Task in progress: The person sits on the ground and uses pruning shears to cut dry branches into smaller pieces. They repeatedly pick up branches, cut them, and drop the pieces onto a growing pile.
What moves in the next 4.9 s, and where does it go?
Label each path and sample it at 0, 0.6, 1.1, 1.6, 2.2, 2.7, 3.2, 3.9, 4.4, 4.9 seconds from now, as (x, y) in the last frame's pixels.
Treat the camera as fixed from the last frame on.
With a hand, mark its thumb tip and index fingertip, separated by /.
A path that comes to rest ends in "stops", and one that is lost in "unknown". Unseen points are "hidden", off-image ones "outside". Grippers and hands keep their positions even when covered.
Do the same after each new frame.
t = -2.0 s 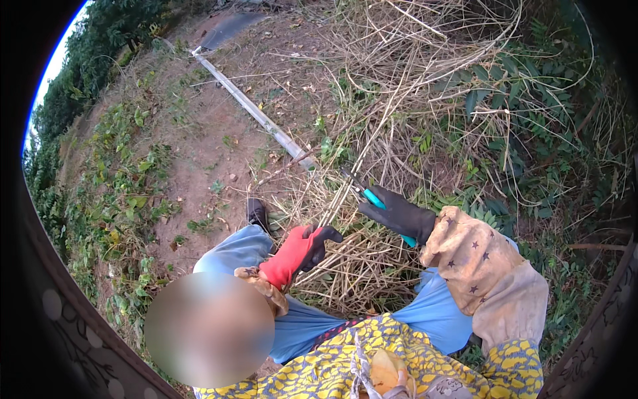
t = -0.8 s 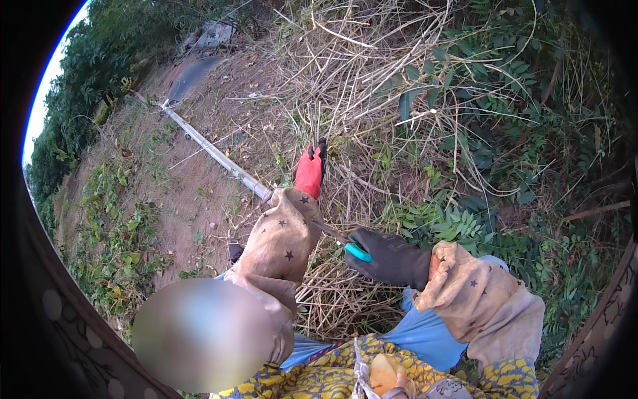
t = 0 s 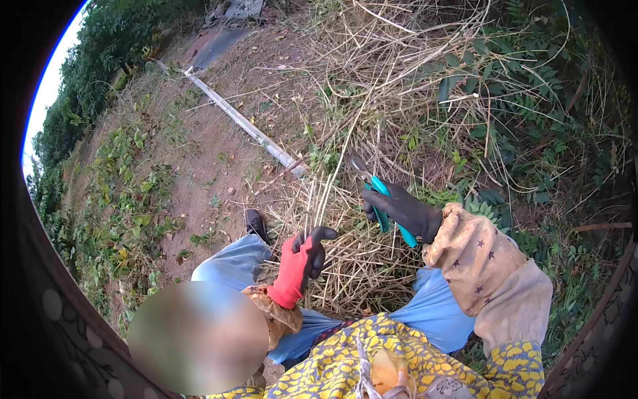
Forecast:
teal-handled pruning shears: (379, 190) (369, 207) (388, 221) (395, 209) (356, 210) (374, 223) (391, 223) (391, 194) (357, 207) (373, 225)
bunch of thin dry stalks: (312, 224) (309, 237) (306, 118) (334, 127) (309, 244) (279, 159) (351, 75) (306, 178) (312, 209) (267, 147)
left hand: (319, 230)/(332, 236) (305, 255)/(307, 253) (309, 113)/(315, 115) (340, 122)/(346, 129) (316, 243)/(328, 247) (288, 158)/(293, 155) (357, 80)/(355, 61) (319, 172)/(327, 183) (326, 207)/(336, 216) (287, 146)/(290, 147)
right hand: (362, 193)/(365, 199) (359, 215)/(364, 221) (379, 230)/(391, 222) (383, 218)/(392, 209) (341, 216)/(345, 222) (358, 234)/(365, 227) (379, 230)/(387, 224) (376, 201)/(380, 205) (344, 211)/(346, 219) (359, 236)/(365, 236)

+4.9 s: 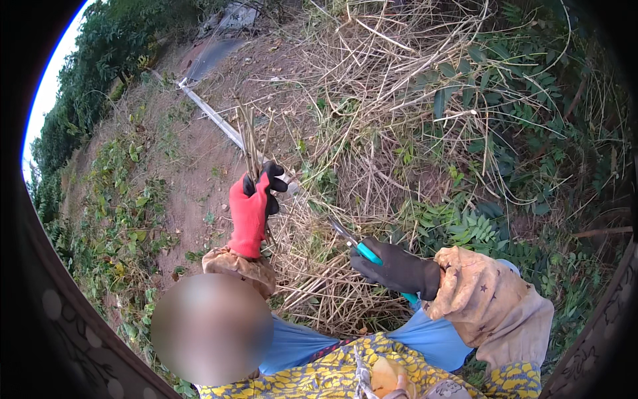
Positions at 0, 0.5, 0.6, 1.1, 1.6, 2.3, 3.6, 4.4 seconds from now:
teal-handled pruning shears: (366, 251) (388, 236) (389, 232) (375, 232) (360, 236) (377, 249) (352, 236) (368, 279)
bunch of thin dry stalks: (255, 172) (342, 126) (339, 130) (308, 234) (303, 229) (344, 131) (292, 259) (250, 203)
left hand: (276, 170)/(279, 170) (348, 128)/(346, 138) (350, 128)/(355, 139) (324, 237)/(332, 239) (305, 237)/(307, 231) (357, 118)/(366, 126) (305, 263)/(317, 264) (259, 200)/(264, 208)
right hand: (351, 264)/(358, 261) (370, 249)/(379, 242) (374, 242)/(382, 236) (357, 233)/(362, 241) (344, 241)/(350, 248) (366, 263)/(368, 253) (335, 247)/(348, 255) (359, 295)/(368, 287)

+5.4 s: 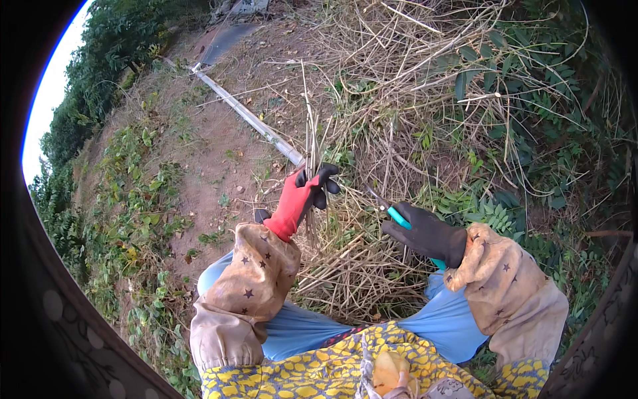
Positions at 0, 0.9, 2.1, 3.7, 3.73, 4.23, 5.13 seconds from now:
teal-handled pruning shears: (397, 216) (385, 208) (374, 253) (394, 218) (391, 219) (381, 232) (412, 237)
bunch of thin dry stalks: (312, 173) (323, 217) (285, 181) (342, 217) (341, 218) (336, 226) (375, 150)
left hand: (326, 170)/(335, 170) (333, 220)/(344, 236) (300, 176)/(308, 185) (359, 220)/(365, 225) (360, 226)/(366, 230) (346, 235)/(350, 238) (394, 145)/(396, 150)
right hand: (383, 228)/(395, 220) (372, 210)/(363, 219) (362, 265)/(375, 266) (379, 229)/(387, 223) (375, 230)/(384, 224) (366, 243)/(381, 246) (400, 250)/(405, 244)

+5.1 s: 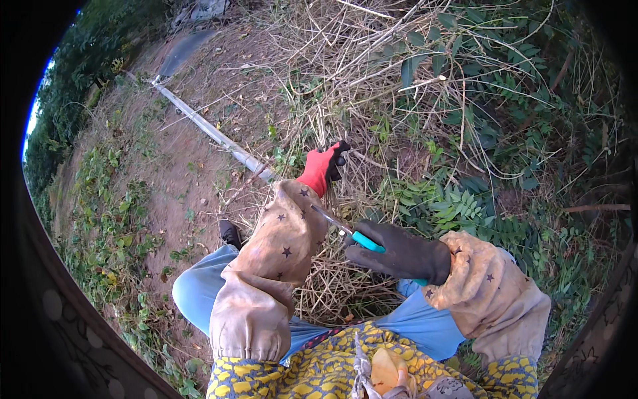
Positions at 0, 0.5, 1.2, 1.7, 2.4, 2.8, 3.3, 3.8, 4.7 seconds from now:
teal-handled pruning shears: (362, 239) (355, 231) (348, 217) (364, 203) (369, 198) (356, 197) (359, 217) (334, 213) (326, 221)
bunch of thin dry stalks: (324, 150) (283, 196) (271, 223) (290, 224) hidden hidden hidden hidden hidden
thin stems with green leaves: hidden hidden (282, 178) (282, 178) (301, 167) (291, 183) (292, 232) (292, 233) (303, 227)
left hand: (343, 142)/(347, 147) (302, 189)/(319, 193) (288, 227)/(273, 213) (301, 240)/(295, 213) (303, 178)/(294, 173) (298, 202)/(298, 203) (323, 279)/(313, 266) (322, 280)/(315, 269) (330, 258)/(313, 230)
right hand: (348, 256)/(357, 247) (343, 224)/(336, 249) (332, 218)/(331, 232) (358, 201)/(344, 214) (362, 198)/(353, 213) (343, 199)/(344, 213) (349, 229)/(373, 217) (323, 224)/(343, 229) (323, 231)/(330, 201)

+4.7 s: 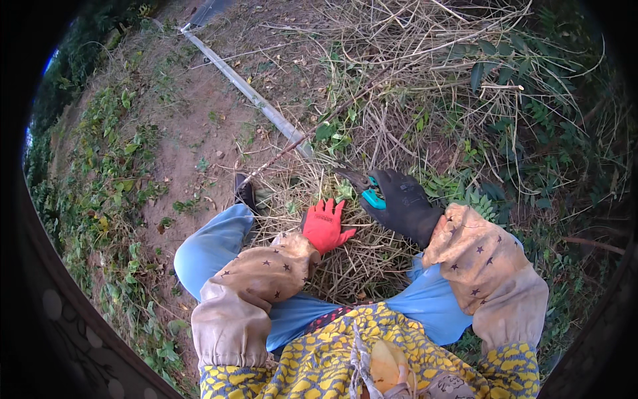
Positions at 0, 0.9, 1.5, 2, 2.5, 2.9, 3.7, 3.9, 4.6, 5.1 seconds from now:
teal-handled pruning shears: (370, 193) (405, 197) (394, 195) (393, 188) (388, 182) (419, 150) (439, 155) (398, 190) (427, 175) (393, 177)
thick brown branch: (281, 155) (281, 155) (281, 155) (291, 118) (206, 130) (198, 212) (214, 166) (227, 145) (291, 133) (366, 165)
short brown branch tip: hidden hidden hidden hidden (317, 69) (361, 120) (381, 135) (328, 247) stops
left hand: (354, 232)/(340, 201) (293, 143)/(277, 140) (260, 139)/(241, 140) (284, 135)/(278, 129) (155, 181)/(145, 173) (137, 267)/(122, 252) (186, 175)/(171, 168) (218, 147)/(202, 146) (277, 137)/(269, 117) (347, 165)/(336, 154)
right hand: (365, 202)/(377, 174) (396, 210)/(405, 176) (386, 206)/(393, 177) (386, 198)/(398, 172) (383, 194)/(396, 167) (407, 153)/(421, 132) (432, 162)/(445, 155) (396, 200)/(410, 187) (420, 185)/(429, 162) (391, 188)/(403, 155)

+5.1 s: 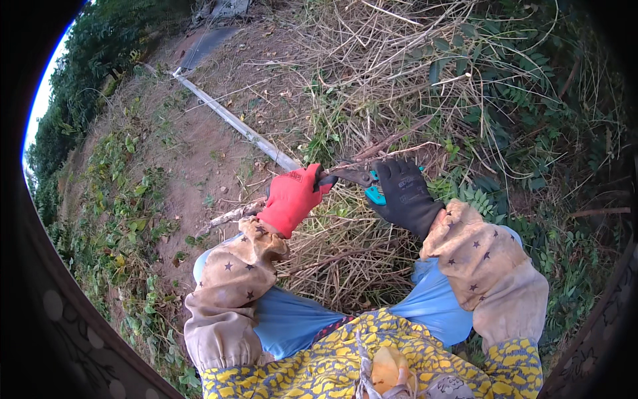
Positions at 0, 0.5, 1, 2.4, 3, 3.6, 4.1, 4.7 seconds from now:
teal-handled pruning shears: (373, 187) (370, 195) (380, 190) (353, 206) (360, 210) (365, 198) (345, 229) (341, 195)
thick brown branch: (321, 176) (323, 181) (306, 171) (280, 151) (274, 159) (249, 158) (254, 163) (265, 154)
left hand: (330, 182)/(318, 174) (324, 187)/(313, 183) (302, 179)/(309, 186) (256, 123)/(270, 118) (240, 134)/(262, 121) (208, 132)/(228, 115) (212, 130)/(230, 111) (248, 140)/(278, 127)
right hand: (373, 197)/(378, 164) (365, 205)/(374, 190) (368, 188)/(359, 195) (348, 219)/(350, 194) (351, 220)/(359, 205) (351, 212)/(354, 199) (335, 240)/(344, 228) (332, 195)/(330, 207)

